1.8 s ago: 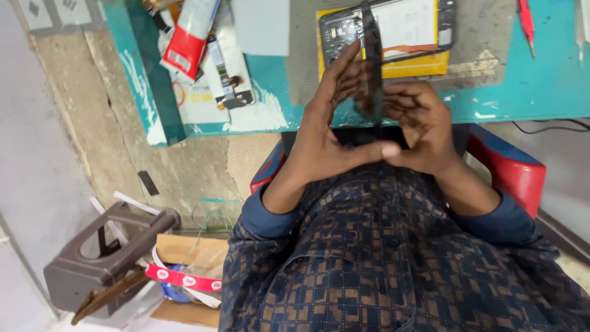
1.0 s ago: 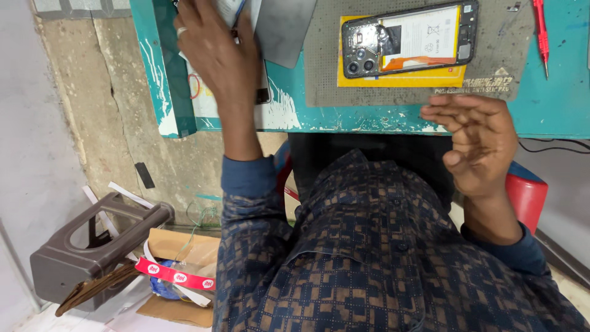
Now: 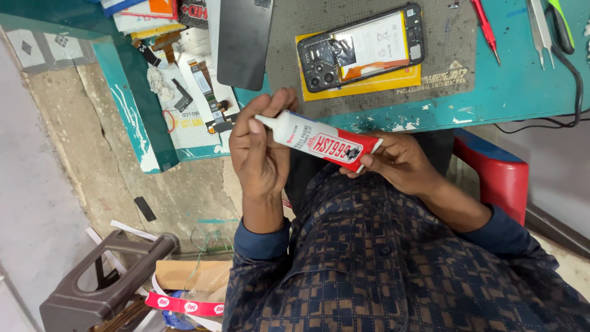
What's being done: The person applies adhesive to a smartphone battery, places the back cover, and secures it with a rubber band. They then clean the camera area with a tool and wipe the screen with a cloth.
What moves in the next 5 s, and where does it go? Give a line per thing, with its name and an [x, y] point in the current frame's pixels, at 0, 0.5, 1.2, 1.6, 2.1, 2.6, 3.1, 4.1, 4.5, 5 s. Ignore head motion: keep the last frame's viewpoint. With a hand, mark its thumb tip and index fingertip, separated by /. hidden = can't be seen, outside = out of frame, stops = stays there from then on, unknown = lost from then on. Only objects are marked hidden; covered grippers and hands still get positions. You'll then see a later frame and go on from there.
red and white adhesive tube: [321, 142] [321, 109] [407, 57] [530, 15] [494, 33] [430, 32] [458, 27] [479, 26] [521, 17] [533, 34]
left hand: [255, 122]/[265, 94] [251, 95]/[254, 75] [192, 39]/[177, 43] [352, 51]/[341, 33] [359, 76]/[366, 53] [387, 86]/[374, 69] [343, 58]/[347, 49] [416, 101]/[399, 56] [431, 106]/[401, 49] [431, 97]/[392, 36]
right hand: [364, 160]/[349, 143] [366, 134]/[356, 111] [442, 85]/[437, 68] [579, 55]/[582, 37] [564, 47]/[565, 24] [492, 39]/[481, 19] [532, 42]/[519, 23] [550, 38]/[542, 20] outside/[584, 31] outside/[586, 37]

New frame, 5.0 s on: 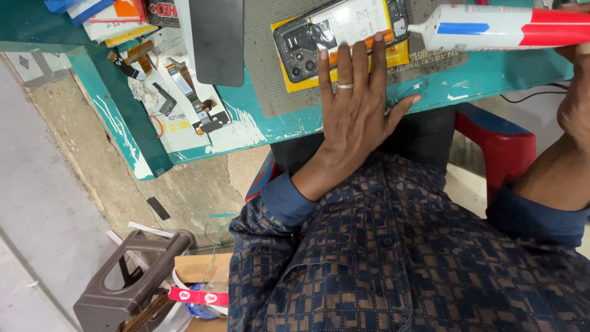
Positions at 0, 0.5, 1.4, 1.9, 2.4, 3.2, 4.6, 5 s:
red and white adhesive tube: [509, 28] [515, 37] [522, 49] [516, 27] outside outside [540, 51] [538, 81]
left hand: [418, 95]/[374, 41] [431, 92]/[375, 36] [431, 92]/[378, 31] [435, 92]/[382, 34] [445, 98]/[391, 41] [445, 101]/[392, 44] [433, 98]/[380, 41] [434, 102]/[379, 42]
right hand: [577, 52]/[561, 24] [577, 62]/[556, 41] [551, 59]/[557, 37] [571, 32]/[560, 12] outside outside [580, 22]/[568, 2] [577, 46]/[567, 27]

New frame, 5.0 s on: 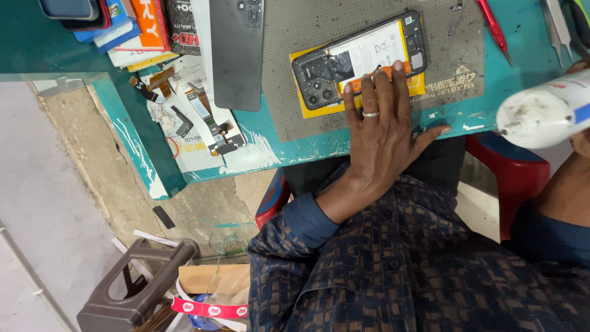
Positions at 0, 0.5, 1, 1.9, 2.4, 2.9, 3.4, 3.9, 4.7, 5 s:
red and white adhesive tube: [551, 111] [552, 129] [544, 124] [545, 128] [547, 128] [542, 111] [480, 81] [489, 76] [337, 141] [302, 156]
left hand: [447, 129]/[394, 70] [445, 126]/[395, 67] [450, 133]/[400, 65] [450, 134]/[394, 64] [446, 136]/[395, 65] [446, 139]/[397, 65] [445, 140]/[399, 60] [440, 128]/[397, 56] [367, 145]/[348, 109] [328, 153]/[318, 137]
right hand: outside/[580, 60] outside/[576, 76] [581, 105]/[569, 85] [573, 112]/[566, 90] [564, 110]/[558, 87] [554, 107]/[551, 83] [499, 111]/[497, 87] [508, 111]/[503, 92] [384, 148]/[375, 122] [391, 91]/[395, 67]

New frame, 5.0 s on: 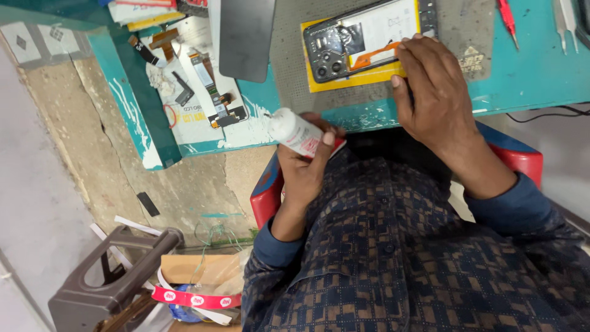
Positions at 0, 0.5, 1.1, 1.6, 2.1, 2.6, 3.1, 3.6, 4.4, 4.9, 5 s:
red and white adhesive tube: [304, 136] [385, 119] [387, 114] [377, 142] [375, 159] [379, 159] [378, 158] [376, 152] [245, 153] [193, 200] [191, 203]
left hand: [330, 134]/[321, 118] [382, 136]/[386, 74] [383, 136]/[376, 105] [367, 159]/[363, 135] [370, 164]/[360, 154] [374, 162]/[360, 155] [370, 164]/[358, 156] [369, 162]/[359, 153] [284, 159]/[282, 150] [219, 196]/[212, 187] [216, 199]/[209, 191]
right hand: [397, 75]/[403, 51] [424, 87]/[405, 43] [434, 85]/[401, 54] [424, 91]/[403, 68] [425, 110]/[408, 88] [414, 102]/[391, 66] [424, 100]/[401, 65] [433, 92]/[419, 63] [448, 89]/[459, 89] [287, 111]/[292, 108] [283, 131]/[289, 125]

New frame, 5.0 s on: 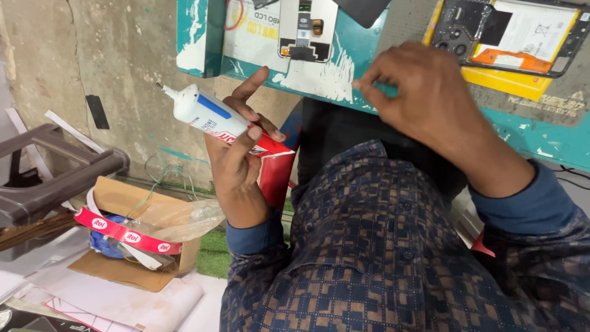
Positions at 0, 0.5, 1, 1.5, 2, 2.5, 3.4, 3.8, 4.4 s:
red and white adhesive tube: [227, 123] [232, 119] [264, 115] [283, 115] [282, 113] [274, 114] [317, 95] [362, 58] [359, 55]
left hand: [258, 130]/[252, 118] [261, 124]/[255, 113] [289, 125]/[285, 113] [308, 127]/[305, 112] [309, 126]/[304, 111] [302, 123]/[295, 111] [340, 109]/[324, 75] [366, 71]/[356, 32] [360, 75]/[347, 16]
right hand: [361, 85]/[372, 82] [349, 154]/[347, 145] [373, 162]/[379, 157] [421, 154]/[433, 149] [450, 144]/[455, 138] [463, 145]/[483, 145] [459, 100]/[497, 72] [462, 100]/[498, 72] [407, 114]/[462, 63]

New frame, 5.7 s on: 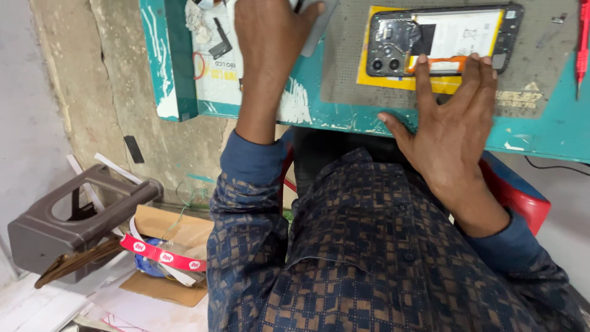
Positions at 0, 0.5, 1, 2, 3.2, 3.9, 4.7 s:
red and white adhesive tube: hidden hidden hidden [272, 51] [418, 127] [413, 129] [411, 130]
dark grey phone back cover: [312, 17] hidden hidden [284, 33] stops
right hand: [383, 114]/[424, 65] [383, 115]/[425, 66] [379, 114]/[421, 64] [371, 118]/[407, 62] [491, 99]/[481, 59] [487, 102]/[471, 60] [469, 95]/[437, 67]

